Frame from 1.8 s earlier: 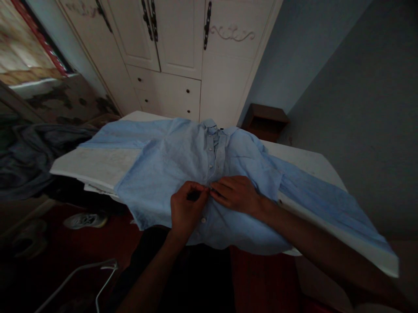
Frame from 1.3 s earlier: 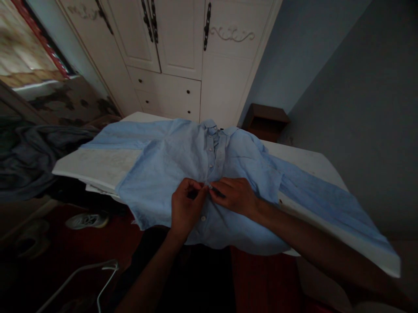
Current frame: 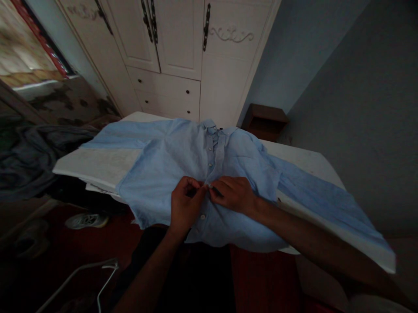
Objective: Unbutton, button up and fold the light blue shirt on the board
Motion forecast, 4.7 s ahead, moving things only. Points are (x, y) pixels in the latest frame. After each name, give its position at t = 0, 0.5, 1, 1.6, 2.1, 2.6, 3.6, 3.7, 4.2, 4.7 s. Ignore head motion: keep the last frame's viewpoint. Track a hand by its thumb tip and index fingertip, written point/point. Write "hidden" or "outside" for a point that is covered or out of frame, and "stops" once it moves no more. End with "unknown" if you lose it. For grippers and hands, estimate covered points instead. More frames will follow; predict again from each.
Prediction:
left hand: (206, 186)/(199, 189) (204, 186)/(199, 187) (205, 186)/(200, 187) (209, 194)/(209, 185) (174, 180)/(172, 169) (166, 186)/(159, 167) (163, 188)/(157, 167) stops
right hand: (212, 188)/(215, 190) (216, 188)/(218, 192) (210, 192)/(212, 189) (212, 189)/(212, 189) (216, 185)/(215, 174) (257, 194)/(270, 181) (245, 196)/(240, 192) (222, 197)/(219, 192) (200, 200)/(198, 189) (223, 183)/(217, 171)

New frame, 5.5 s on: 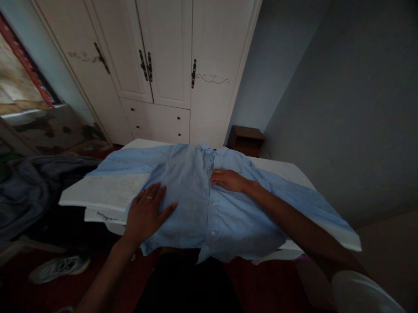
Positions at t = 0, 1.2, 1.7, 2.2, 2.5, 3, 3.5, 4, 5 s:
left hand: (174, 205)/(165, 188) (206, 185)/(209, 183) (211, 186)/(210, 188) (209, 182)/(212, 186) (211, 181)/(214, 184) (212, 183)/(216, 186) (216, 193)/(218, 185) (216, 187)/(216, 184) (212, 185)/(214, 178)

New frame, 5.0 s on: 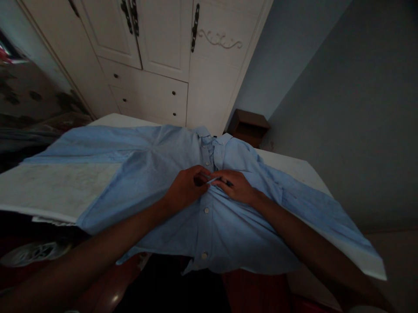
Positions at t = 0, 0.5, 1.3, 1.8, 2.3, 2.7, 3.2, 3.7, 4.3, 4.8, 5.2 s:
left hand: (208, 186)/(211, 177) (206, 187)/(210, 178) (207, 188)/(211, 186) (211, 188)/(211, 190) (211, 187)/(210, 187) (210, 187)/(211, 184) (208, 186)/(206, 185) (209, 183)/(202, 178) (206, 185)/(200, 179) (208, 185)/(208, 180) (203, 184)/(205, 177)
right hand: (213, 184)/(209, 178) (214, 184)/(209, 179) (218, 188)/(213, 189) (219, 187)/(212, 184) (219, 185)/(212, 182) (218, 185)/(211, 181) (218, 186)/(211, 181) (213, 189)/(214, 187) (211, 188)/(211, 188) (211, 187)/(210, 184) (221, 183)/(219, 171)

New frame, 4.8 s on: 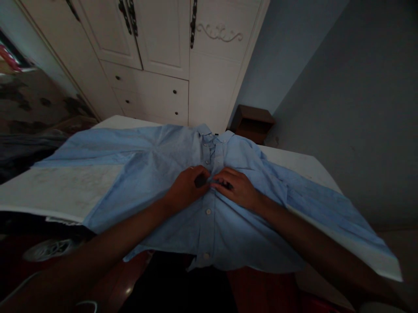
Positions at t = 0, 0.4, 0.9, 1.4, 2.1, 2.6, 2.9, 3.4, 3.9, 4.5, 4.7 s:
left hand: (209, 184)/(209, 179) (204, 183)/(207, 176) (195, 193)/(193, 172) (203, 150)/(212, 153) (202, 160)/(207, 163) (206, 155)/(212, 158) (207, 163)/(207, 160) (207, 161)/(207, 165) (207, 163)/(208, 166) (206, 166)/(203, 167) (208, 164)/(207, 165)
right hand: (213, 186)/(212, 183) (222, 182)/(220, 169) (244, 194)/(235, 179) (233, 156)/(222, 152) (223, 164)/(214, 164) (215, 162)/(213, 164) stops

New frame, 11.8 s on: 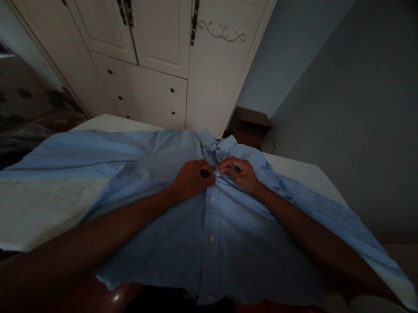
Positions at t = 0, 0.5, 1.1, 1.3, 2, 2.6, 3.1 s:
left hand: (214, 177)/(215, 177) (214, 176)/(214, 177) (212, 171)/(212, 174) (212, 169)/(212, 174) (213, 169)/(213, 174) (212, 169)/(213, 175) (212, 173)/(213, 179)
right hand: (220, 168)/(218, 171) (219, 176)/(219, 171) (217, 176)/(215, 175) (216, 176)/(214, 174) (219, 173)/(218, 175) (217, 173)/(218, 175) (219, 178)/(219, 179)

